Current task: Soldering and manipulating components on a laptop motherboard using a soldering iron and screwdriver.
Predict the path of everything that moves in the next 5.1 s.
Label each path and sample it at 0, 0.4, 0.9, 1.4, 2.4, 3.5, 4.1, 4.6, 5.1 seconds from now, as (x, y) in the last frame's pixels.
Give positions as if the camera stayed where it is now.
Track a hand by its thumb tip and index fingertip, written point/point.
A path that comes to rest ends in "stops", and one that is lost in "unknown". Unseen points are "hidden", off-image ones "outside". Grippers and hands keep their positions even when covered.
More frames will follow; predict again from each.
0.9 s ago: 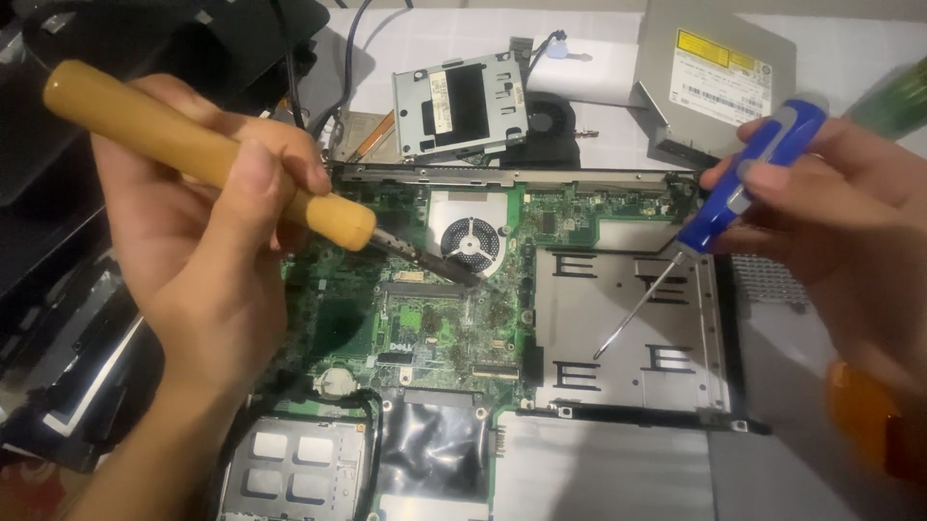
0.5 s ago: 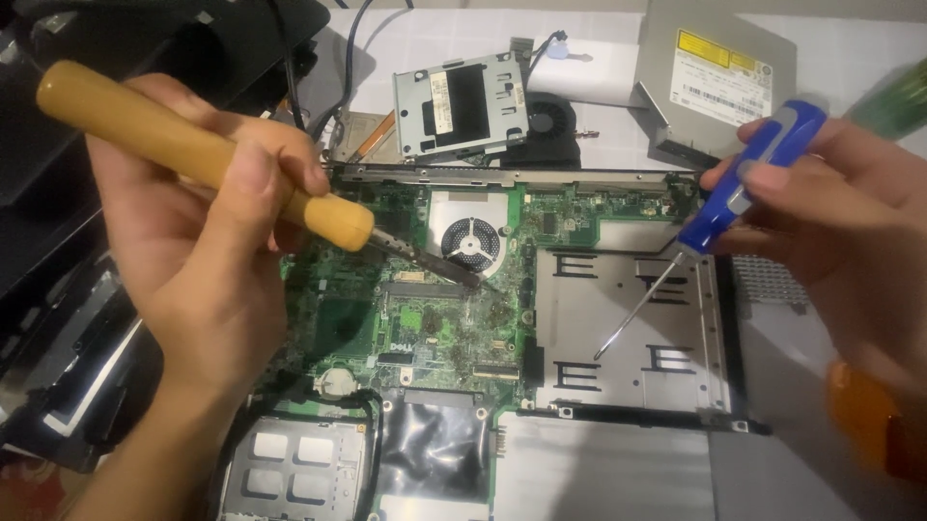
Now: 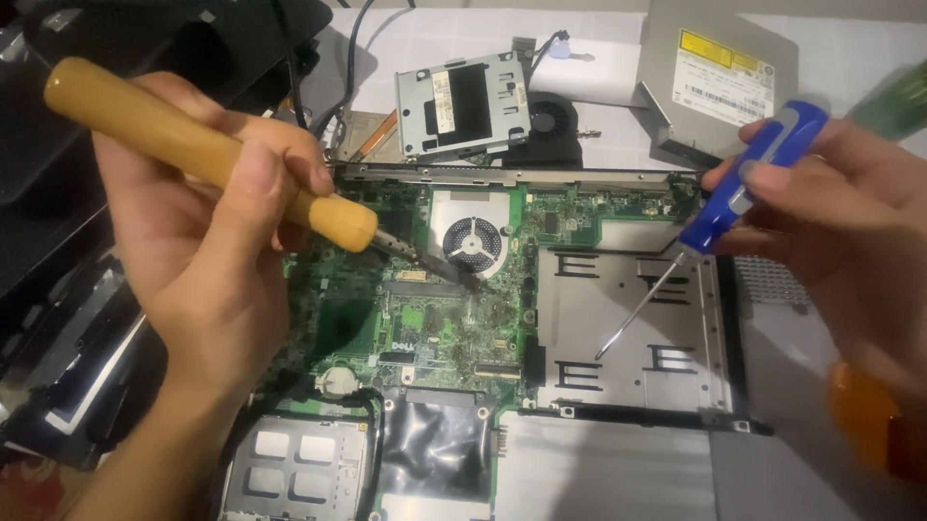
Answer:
soldering iron with wooden handle: (298, 203) (297, 202) (297, 202) (296, 202) (301, 204) (268, 212) (307, 219) (309, 219) (285, 204)
left hand: (258, 146)/(214, 118) (258, 145)/(214, 120) (258, 145)/(215, 115) (259, 142)/(213, 113) (266, 145)/(215, 120) (231, 140)/(198, 116) (289, 146)/(266, 132) (293, 144)/(268, 128) (256, 125)/(230, 109)
right hand: (737, 184)/(731, 148) (737, 183)/(729, 146) (736, 185)/(730, 141) (735, 184)/(732, 134) (739, 185)/(729, 140) (740, 183)/(729, 142) (742, 176)/(734, 134) stops

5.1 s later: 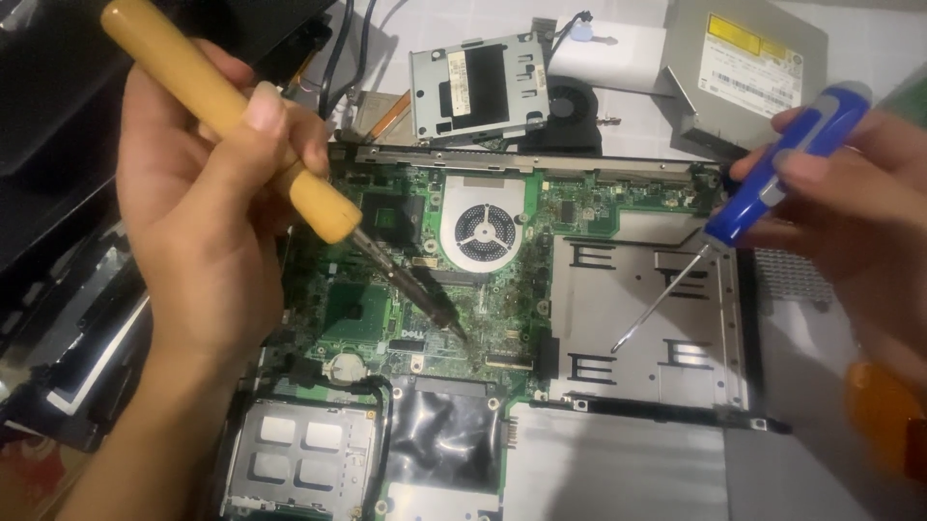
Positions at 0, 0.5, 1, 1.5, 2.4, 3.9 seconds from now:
soldering iron with wooden handle: (298, 184) (285, 176) (291, 181) (308, 185) (249, 171) (256, 176)
left hand: (272, 98)/(244, 81) (256, 91)/(219, 76) (263, 98)/(233, 81) (282, 105)/(259, 90) (202, 78)/(178, 63) (216, 85)/(186, 71)

